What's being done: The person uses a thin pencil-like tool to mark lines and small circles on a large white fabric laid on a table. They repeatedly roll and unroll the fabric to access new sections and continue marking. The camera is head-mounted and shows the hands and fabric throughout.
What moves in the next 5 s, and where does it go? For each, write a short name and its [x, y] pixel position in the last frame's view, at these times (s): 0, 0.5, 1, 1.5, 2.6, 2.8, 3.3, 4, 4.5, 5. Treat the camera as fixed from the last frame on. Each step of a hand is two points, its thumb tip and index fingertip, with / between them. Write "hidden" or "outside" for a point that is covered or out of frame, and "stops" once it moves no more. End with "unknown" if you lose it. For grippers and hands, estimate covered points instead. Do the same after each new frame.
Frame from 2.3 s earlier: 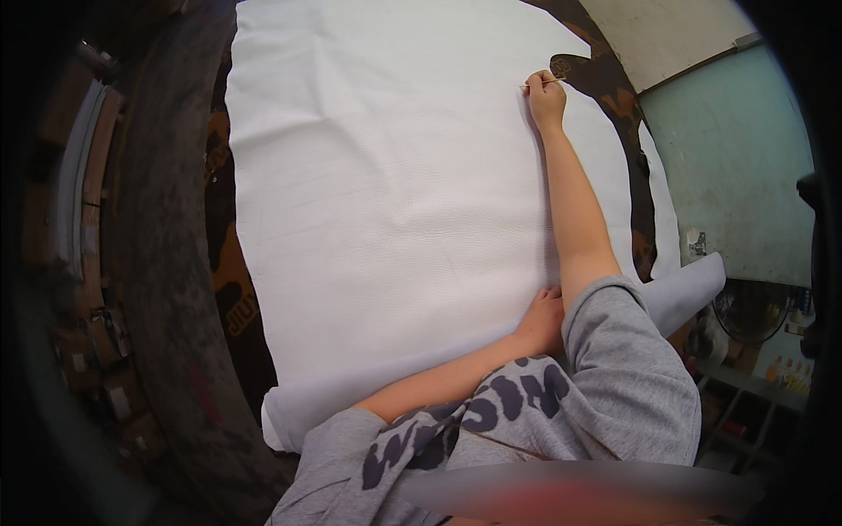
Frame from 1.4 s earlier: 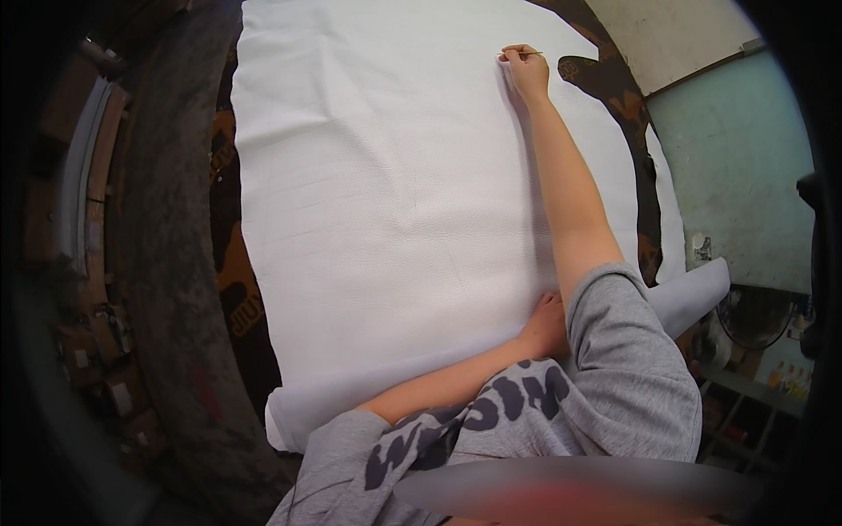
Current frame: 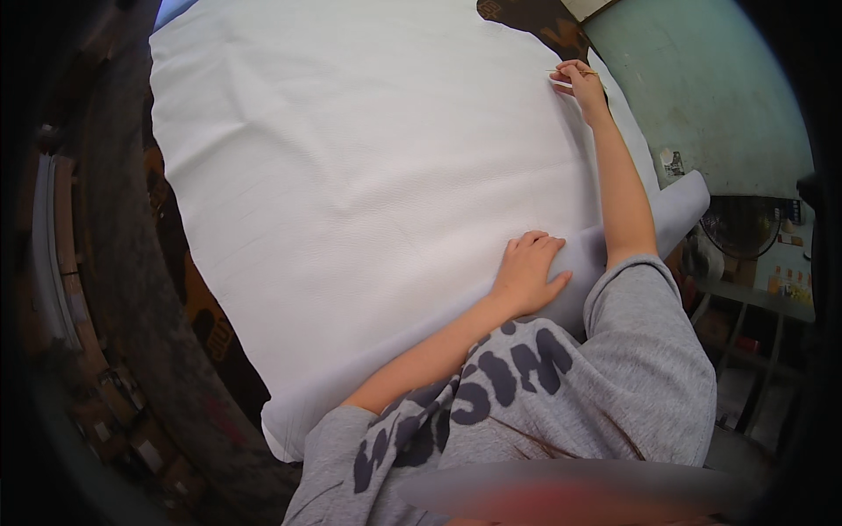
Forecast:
thin gold marking pen: [572, 74] [563, 83] [592, 159] [596, 134] [555, 104] [576, 100] [486, 70] [455, 39] [513, 93] [456, 86]
right hand: [564, 65]/[557, 68] [552, 79]/[546, 83] [583, 149]/[577, 155] [582, 123]/[580, 129] [543, 98]/[544, 104] [562, 92]/[563, 99] [474, 69]/[475, 75] [442, 39]/[444, 45] [496, 87]/[493, 91] [442, 88]/[438, 91]

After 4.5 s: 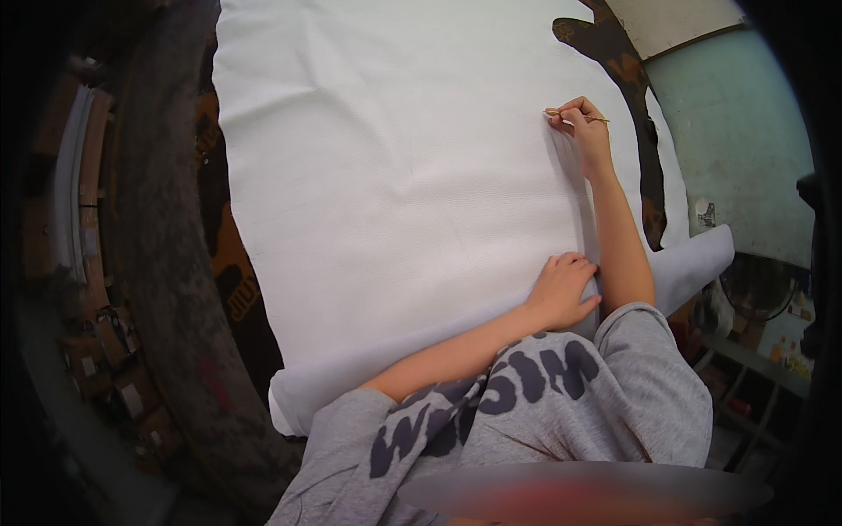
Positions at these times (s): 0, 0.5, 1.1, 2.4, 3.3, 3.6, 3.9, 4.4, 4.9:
thin gold marking pen: [578, 117] [528, 99] [515, 76] [384, 75] [603, 150] [619, 210] [521, 111] [498, 103] [461, 148]
left hand: [595, 299]/[593, 269] [592, 299]/[590, 271] [593, 301]/[590, 272] [599, 279]/[596, 260] [589, 303]/[589, 270] [585, 284]/[590, 259] [491, 297]/[498, 269] [397, 393]/[358, 373] [397, 387]/[360, 369]
right hand: [563, 108]/[559, 112] [514, 98]/[510, 100] [499, 74]/[496, 81] [370, 79]/[376, 85] [588, 142]/[580, 138] [608, 196]/[603, 191] [509, 112]/[499, 111] [487, 102]/[489, 106] [450, 150]/[439, 150]

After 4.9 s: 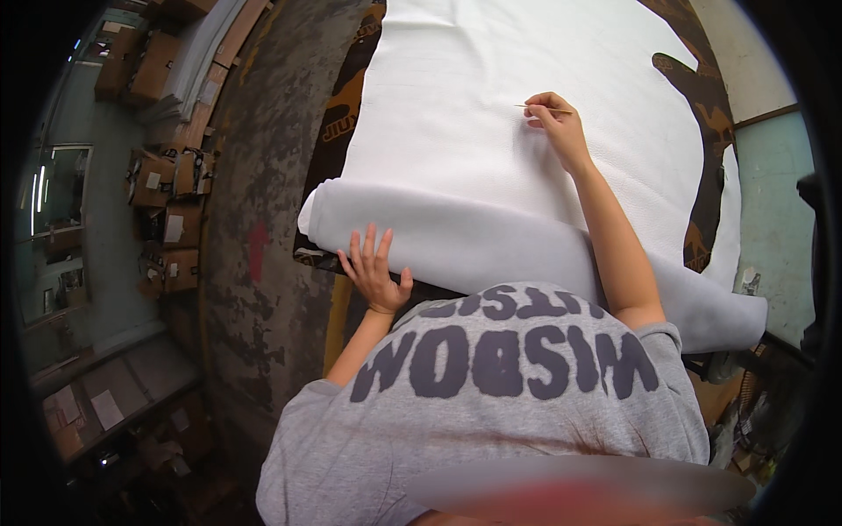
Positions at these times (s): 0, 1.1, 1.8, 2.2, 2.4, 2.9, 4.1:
thin gold marking pen: [543, 108] [494, 119] [484, 133] [488, 126] [482, 121] [541, 113] [645, 147]
left hand: [409, 265]/[389, 232] [409, 268]/[392, 234] [407, 265]/[388, 232] [403, 266]/[384, 232] [395, 265]/[378, 231] [414, 272]/[386, 227] [427, 279]/[400, 230]
right hand: [534, 105]/[527, 104] [481, 118]/[473, 123] [472, 132]/[474, 135] [471, 128]/[472, 131] [469, 127]/[469, 130] [531, 110]/[522, 110] [636, 138]/[630, 136]

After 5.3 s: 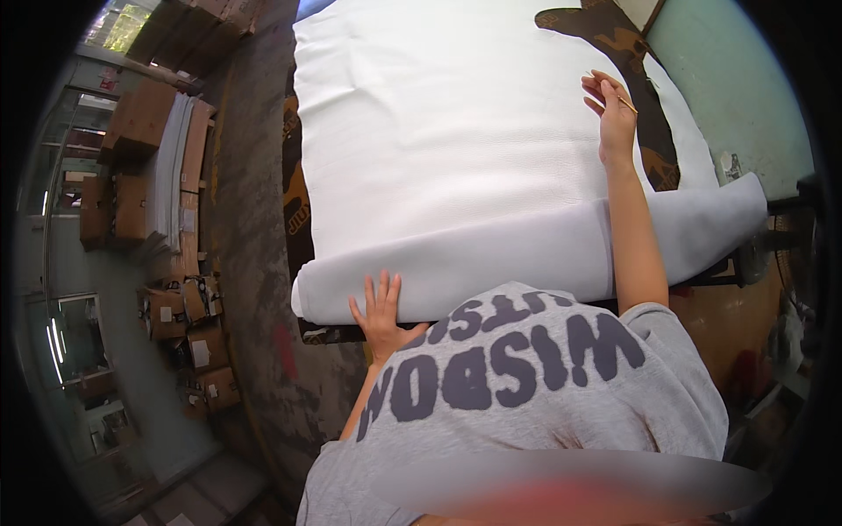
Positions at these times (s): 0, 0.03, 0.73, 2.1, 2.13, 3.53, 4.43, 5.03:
large white leather-like fabric sheet: [474, 160] [474, 160] [482, 116] [448, 191] [446, 190] [447, 198] stops
thin gold marking pen: [614, 93] [628, 99] [624, 179] [453, 147] [441, 149] [448, 94] [442, 93] [453, 82]
left hand: [429, 318]/[400, 278] [429, 319]/[405, 276] [389, 161]/[379, 144] [555, 219]/[546, 189] [554, 220]/[549, 192] [560, 217]/[550, 183] [556, 224]/[556, 198] [555, 222]/[555, 196]
right hand: [600, 83]/[587, 74] [620, 86]/[605, 76] [608, 167]/[604, 142] [438, 149]/[427, 154] [425, 154]/[416, 159] [436, 100]/[433, 103] [433, 100]/[436, 101] [441, 84]/[446, 89]

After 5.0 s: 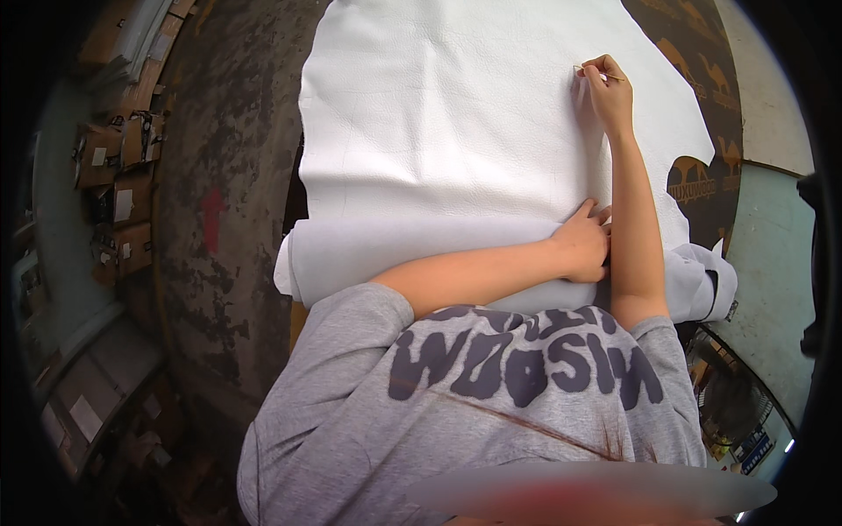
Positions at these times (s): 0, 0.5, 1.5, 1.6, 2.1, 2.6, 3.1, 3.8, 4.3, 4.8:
large white leather-like fabric sheet: [491, 160] [491, 160] [491, 160] [491, 160] [505, 164] [498, 162] [502, 160] [551, 68] [539, 10] [532, 20]
thin gold marking pen: [599, 72] [597, 59] [547, 111] [576, 126] [556, 144] [496, 124] [557, 140] [678, 277] [667, 251] [668, 247]
left hand: [604, 268]/[612, 241] [607, 270]/[617, 241] [608, 265]/[610, 239] [605, 266]/[604, 233] [468, 302]/[468, 257] [462, 308]/[440, 264] [447, 301]/[455, 260] [527, 186]/[548, 123] [531, 38]/[535, 7] [497, 80]/[523, 50]
right hand: [587, 64]/[584, 70] [582, 52]/[582, 58] [531, 109]/[523, 108] [560, 123]/[552, 122] [534, 158]/[538, 128] [479, 125]/[469, 133] [547, 142]/[539, 146] [687, 269]/[691, 254] [668, 242]/[668, 233] [668, 238]/[667, 230]

